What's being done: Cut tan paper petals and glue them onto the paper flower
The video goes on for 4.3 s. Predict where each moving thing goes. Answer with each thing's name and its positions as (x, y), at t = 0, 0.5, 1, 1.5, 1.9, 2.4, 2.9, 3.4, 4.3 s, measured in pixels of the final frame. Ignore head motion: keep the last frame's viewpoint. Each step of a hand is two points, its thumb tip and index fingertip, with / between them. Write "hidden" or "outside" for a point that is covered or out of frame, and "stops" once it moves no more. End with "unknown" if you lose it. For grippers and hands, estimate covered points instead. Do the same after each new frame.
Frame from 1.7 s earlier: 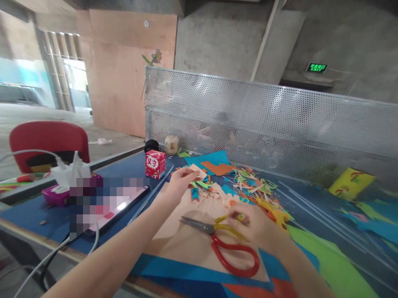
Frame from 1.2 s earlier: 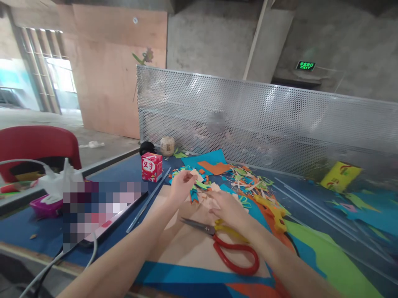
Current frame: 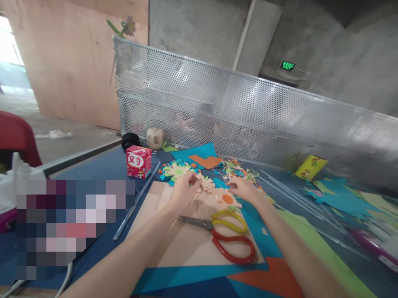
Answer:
tan paper petal: (199, 178) (200, 179) (199, 178) (207, 180) (213, 185) (212, 188) (212, 188) (210, 189) (200, 180)
tan paper flower with orange center: (228, 199) (228, 199) (231, 199) (232, 197) (230, 200) (228, 200) (226, 201) (225, 203) (220, 207)
yellow hot glue gun: (276, 209) (276, 209) (276, 209) hidden hidden hidden hidden hidden (260, 197)
left hand: (201, 180)/(202, 183) (204, 181)/(204, 184) (204, 179)/(199, 183) (213, 184)/(206, 185) (219, 191)/(214, 190) (220, 192)/(215, 194) (220, 195)/(215, 191) (220, 194)/(215, 195) (206, 182)/(204, 187)
right hand: (230, 190)/(227, 187) (232, 190)/(226, 187) (234, 191)/(229, 179) (234, 189)/(231, 175) (230, 191)/(227, 180) (229, 192)/(226, 181) (229, 193)/(226, 182) (228, 194)/(225, 185) (247, 195)/(252, 199)

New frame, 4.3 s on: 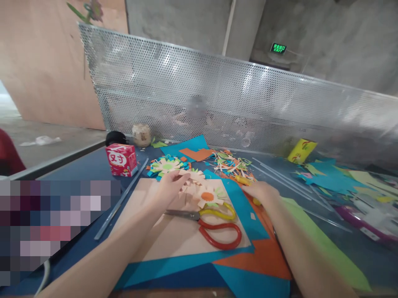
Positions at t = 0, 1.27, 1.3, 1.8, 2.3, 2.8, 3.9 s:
yellow hot glue gun: (248, 185) (221, 165) (221, 166) (220, 166) (222, 164) (231, 165) (244, 183)
right hand: (236, 184)/(241, 186) (227, 178)/(233, 170) (227, 178)/(232, 170) (227, 177)/(232, 169) (230, 177)/(232, 170) (228, 177)/(239, 170) (215, 190)/(217, 193)

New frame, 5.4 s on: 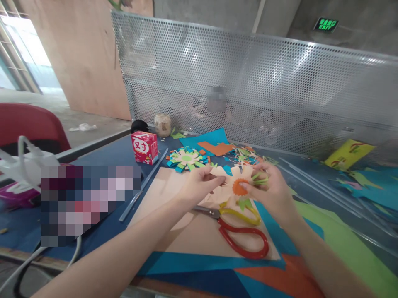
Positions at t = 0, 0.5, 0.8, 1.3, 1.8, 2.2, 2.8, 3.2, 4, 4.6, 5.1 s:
tan paper petal: (218, 172) (219, 173) (220, 174) (222, 178) (222, 183) (223, 183) hidden hidden hidden hidden hidden
tan paper flower with orange center: (241, 187) (242, 187) (242, 187) (243, 186) (249, 191) (250, 191) (248, 195) (248, 194) (240, 193) (241, 194) (248, 185)
left hand: (226, 177)/(225, 182) (228, 179)/(225, 182) (230, 181)/(227, 181) (234, 185)/(230, 179) (230, 193)/(235, 195) (232, 194)/(238, 195) (241, 201)/(240, 196) (234, 197)/(240, 193) (226, 175)/(223, 183) (230, 176)/(222, 183) (228, 179)/(228, 171)
right hand: (241, 183)/(254, 171) (241, 182)/(255, 170) (242, 183)/(255, 170) (244, 182)/(259, 169) (257, 193)/(274, 181) (255, 192)/(269, 182) (254, 203)/(265, 180) (253, 199)/(262, 176) (239, 185)/(242, 174) (237, 185)/(241, 177) (253, 185)/(255, 187)

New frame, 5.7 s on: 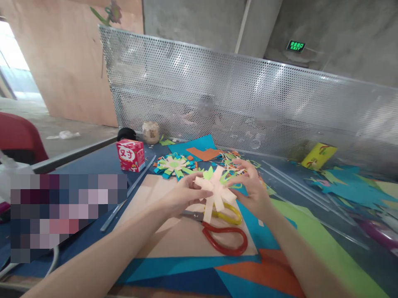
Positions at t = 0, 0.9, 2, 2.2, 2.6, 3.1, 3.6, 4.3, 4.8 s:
tan paper flower with orange center: (217, 189) (203, 169) (194, 168) stops
yellow hot glue gun: hidden (256, 178) (232, 176) (228, 180) (224, 181) (225, 182) (225, 181) (225, 181) (241, 172)
left hand: (215, 193)/(207, 178) (197, 170)/(193, 174) (189, 169)/(186, 175) (190, 170)/(186, 175) (190, 171)/(187, 175) (191, 170)/(188, 175) (190, 170)/(186, 177) (190, 170)/(186, 176) (190, 168)/(187, 173)
right hand: (230, 186)/(226, 186) (254, 185)/(256, 189) (229, 186)/(230, 186) (226, 190)/(227, 192) (223, 192)/(227, 196) (223, 193)/(228, 198) (224, 193)/(228, 196) (226, 192)/(229, 195) (238, 175)/(244, 180)

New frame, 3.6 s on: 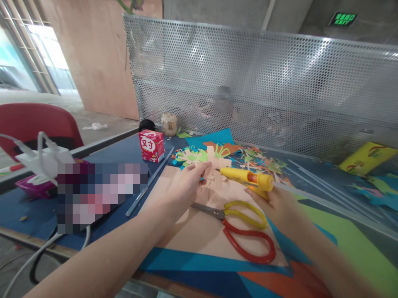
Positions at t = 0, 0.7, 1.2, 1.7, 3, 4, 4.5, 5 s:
tan paper flower with orange center: (215, 161) (214, 161) (212, 160) (221, 165) (238, 172) stops
yellow hot glue gun: (251, 179) (251, 178) (271, 169) (275, 190) (275, 185) stops
left hand: (211, 164)/(206, 170) (211, 163)/(206, 170) (210, 161)/(206, 166) (217, 166)/(212, 167) (233, 171)/(223, 177) (240, 178)/(232, 179) (242, 183)/(235, 176) (242, 183)/(236, 176)
right hand: (248, 191)/(252, 195) (250, 190)/(252, 194) (265, 173)/(272, 179) (279, 186)/(283, 196) (237, 205)/(252, 218) (242, 187)/(248, 210) stops

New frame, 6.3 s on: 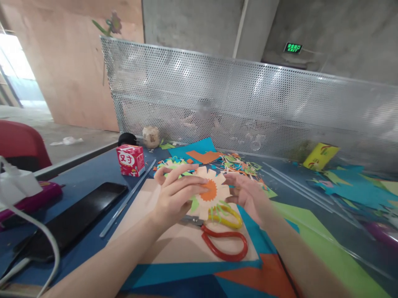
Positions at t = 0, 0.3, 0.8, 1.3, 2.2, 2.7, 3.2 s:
tan paper flower with orange center: (208, 190) (209, 190) (210, 192) (210, 210) (206, 208) stops
left hand: (189, 184)/(207, 192) (189, 186)/(209, 189) (185, 187)/(204, 174) (207, 188)/(210, 187) (207, 188)/(206, 186) (201, 179)/(198, 183) (167, 166)/(160, 177)
right hand: (234, 179)/(227, 178) (232, 190)/(227, 183) (227, 189)/(222, 192) (224, 195)/(220, 202) (223, 199)/(213, 197) (220, 202)/(213, 206) (219, 203)/(211, 208)

